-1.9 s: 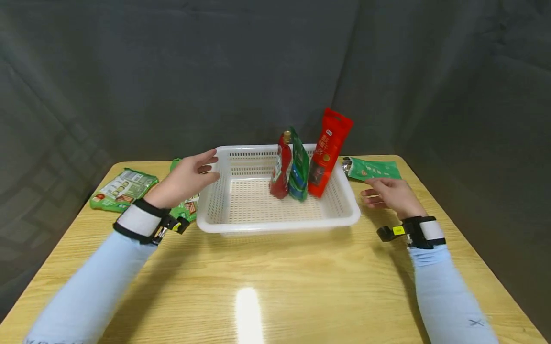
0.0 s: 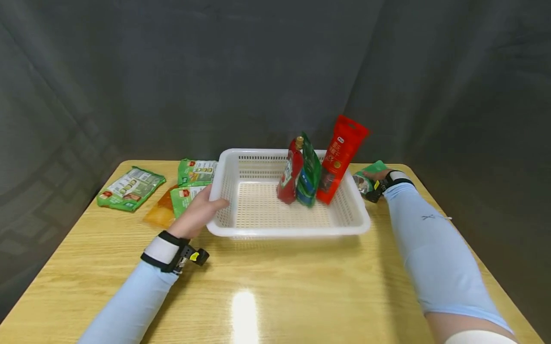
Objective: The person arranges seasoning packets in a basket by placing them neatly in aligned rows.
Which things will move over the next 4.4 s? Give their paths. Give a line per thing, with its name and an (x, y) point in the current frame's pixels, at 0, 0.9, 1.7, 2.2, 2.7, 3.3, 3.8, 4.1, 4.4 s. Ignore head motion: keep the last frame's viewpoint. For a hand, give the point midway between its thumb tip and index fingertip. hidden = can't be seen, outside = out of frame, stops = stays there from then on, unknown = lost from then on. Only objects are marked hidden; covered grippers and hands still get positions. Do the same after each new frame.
green stand-up salt pouch: (370, 176) (392, 178) (400, 187) (419, 172) (421, 163) (365, 167) (296, 168) (275, 178) (269, 178)
right hand: (374, 177) (403, 182) (408, 187) (424, 172) (426, 166) (364, 170) (297, 171) (282, 180) (278, 175)

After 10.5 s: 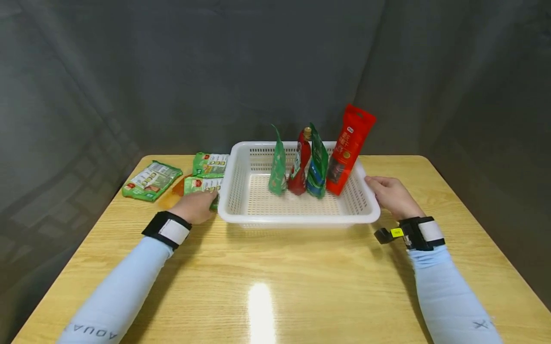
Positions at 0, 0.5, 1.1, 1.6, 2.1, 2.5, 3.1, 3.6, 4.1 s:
green and white seasoning packet: (202, 189) (194, 193) (180, 188) (181, 183) (194, 184) (190, 182) (194, 141) (233, 132) (256, 142)
left hand: (217, 205) (184, 199) (164, 192) (158, 177) (189, 188) (187, 191) (195, 152) (231, 143) (249, 154)

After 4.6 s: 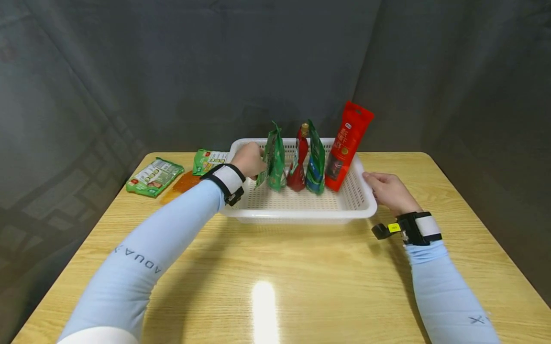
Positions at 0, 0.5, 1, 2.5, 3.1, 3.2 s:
green and white seasoning packet: (267, 158) (268, 173) (271, 174) (271, 176) stops
left hand: (267, 164) (275, 172) (275, 184) (275, 179) (270, 188) unknown

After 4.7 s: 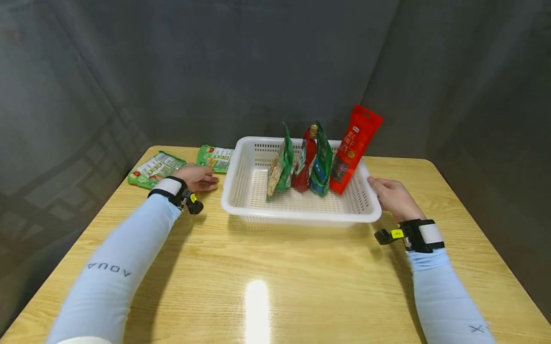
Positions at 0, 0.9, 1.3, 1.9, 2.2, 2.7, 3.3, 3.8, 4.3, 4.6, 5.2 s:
green and white seasoning packet: (215, 159) (215, 156) (215, 156) (213, 154) (206, 151) (196, 141) (203, 129) (223, 132) (244, 144) (255, 149) (265, 160)
left hand: (215, 170) (221, 160) (223, 156) (219, 159) (210, 156) (198, 146) (206, 138) (226, 141) (243, 150) (255, 153) (269, 159)

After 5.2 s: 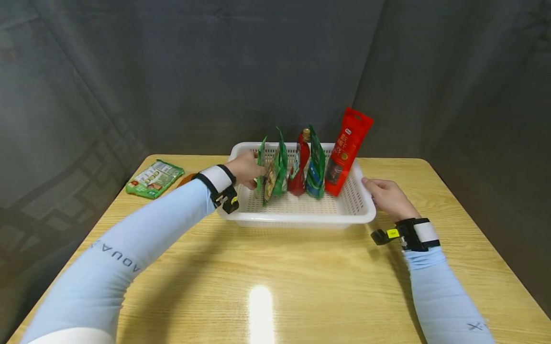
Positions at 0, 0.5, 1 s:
green and white seasoning packet: (261, 164) (268, 172) (270, 173)

